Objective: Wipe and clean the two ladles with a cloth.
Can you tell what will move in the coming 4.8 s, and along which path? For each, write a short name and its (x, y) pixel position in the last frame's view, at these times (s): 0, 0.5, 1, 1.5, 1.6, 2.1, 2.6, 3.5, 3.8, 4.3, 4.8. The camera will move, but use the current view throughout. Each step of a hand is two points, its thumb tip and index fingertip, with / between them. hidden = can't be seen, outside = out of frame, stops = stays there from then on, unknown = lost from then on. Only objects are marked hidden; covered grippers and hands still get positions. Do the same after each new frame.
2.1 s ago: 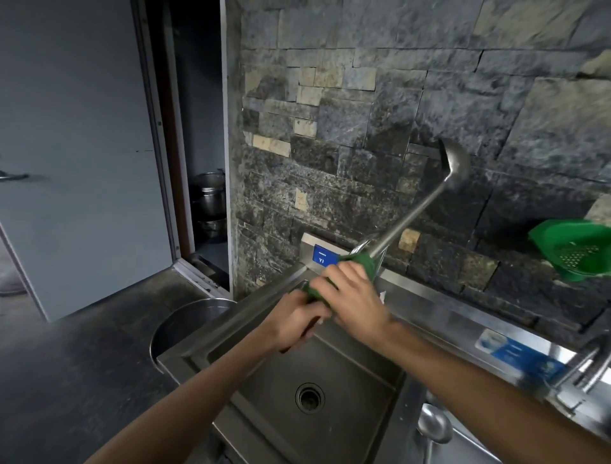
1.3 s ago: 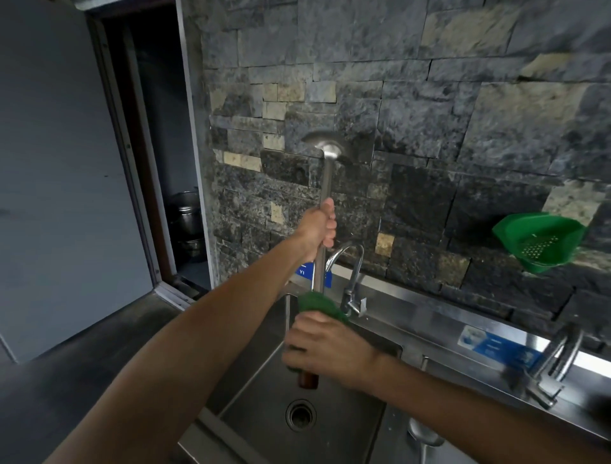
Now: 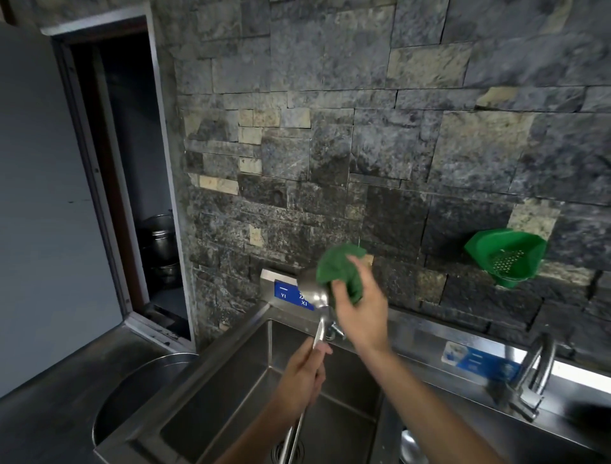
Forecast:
steel ladle with dark wooden handle: (304, 397) (302, 387) (283, 387) (268, 362) (276, 360) (300, 359) (359, 360) (384, 381) (412, 438) outside outside
green cloth: (341, 271) (325, 290) (303, 284) (345, 301) (344, 290) (324, 288) (383, 262) (449, 387) outside outside outside
left hand: (318, 346)/(326, 356) (321, 357)/(311, 378) (312, 353)/(297, 376) (287, 324)/(283, 336) (292, 321)/(292, 324) (317, 316)/(318, 325) (367, 298)/(368, 339) (400, 314)/(399, 346) (419, 364)/(423, 395) (464, 452)/outside outside
right hand: (337, 281)/(343, 255) (303, 276)/(307, 276) (300, 289)/(304, 275) (359, 272)/(333, 264) (363, 263)/(334, 255) (345, 266)/(337, 263) (383, 260)/(384, 249) (445, 366)/(438, 364) (452, 447)/outside outside outside

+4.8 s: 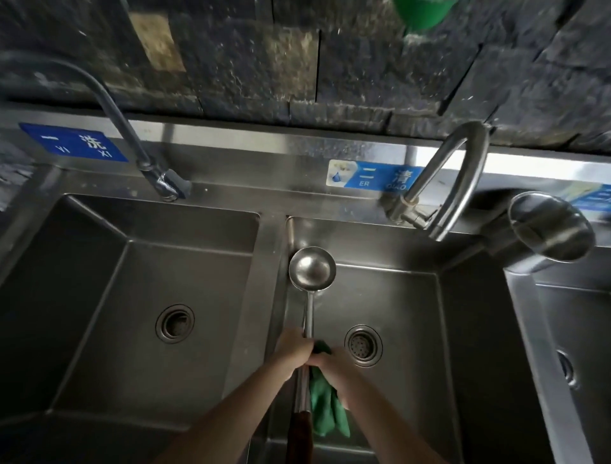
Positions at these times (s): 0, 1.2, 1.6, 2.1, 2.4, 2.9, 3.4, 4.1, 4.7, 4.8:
steel ladle with dark wooden handle: (305, 362) (302, 369) (302, 387) stops
green cloth: (327, 397) (336, 362) (344, 364) (311, 427) outside outside (215, 381) (243, 327) (251, 330) (251, 330)
left hand: (311, 342)/(311, 348) (333, 319)/(330, 320) (346, 340)/(346, 334) (277, 354)/(278, 336) (219, 337)/(223, 318) (173, 316)/(167, 308) (206, 338)/(213, 322) (247, 302)/(248, 279) (252, 269)/(251, 265) (275, 284)/(279, 279)
right hand: (300, 367)/(304, 365) (324, 319)/(325, 329) (343, 295)/(326, 298) (359, 322)/(338, 308) (358, 319)/(333, 301) (332, 335)/(322, 300) (282, 343)/(268, 323) (265, 318)/(277, 292) (292, 286)/(282, 298) (300, 305)/(294, 313)

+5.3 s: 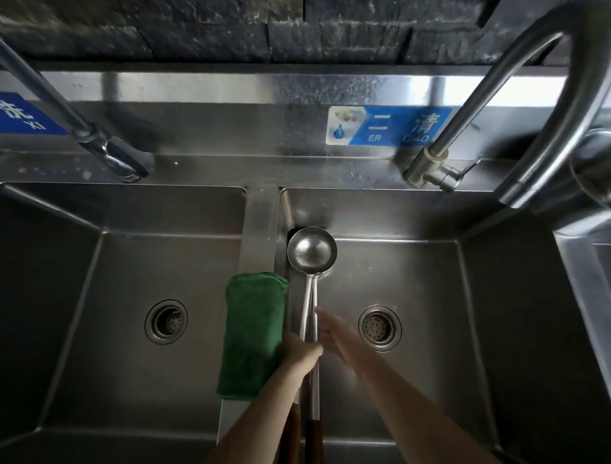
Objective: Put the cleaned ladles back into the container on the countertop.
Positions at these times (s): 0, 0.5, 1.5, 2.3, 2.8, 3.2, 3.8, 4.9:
steel ladle with dark wooden handle: (314, 344) (310, 340) outside hidden hidden hidden hidden hidden
steel ladle with light wooden handle: (302, 340) (307, 348) outside hidden hidden hidden hidden hidden
left hand: (322, 351)/(298, 343) (322, 348)/(316, 351) outside unknown
right hand: (315, 311)/(316, 331) (305, 313)/(303, 314) (441, 387)/(441, 395) unknown

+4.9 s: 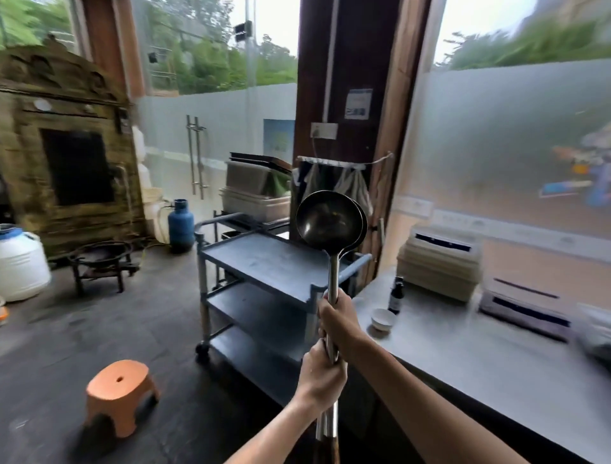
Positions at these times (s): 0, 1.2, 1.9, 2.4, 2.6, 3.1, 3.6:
steel ladle with dark wooden handle: (332, 325) outside outside outside outside outside outside
steel ladle with light wooden handle: (328, 332) outside outside outside outside outside outside
left hand: (342, 354)/(347, 357) outside outside outside outside outside outside
right hand: (324, 307)/(324, 304) outside outside outside outside outside outside

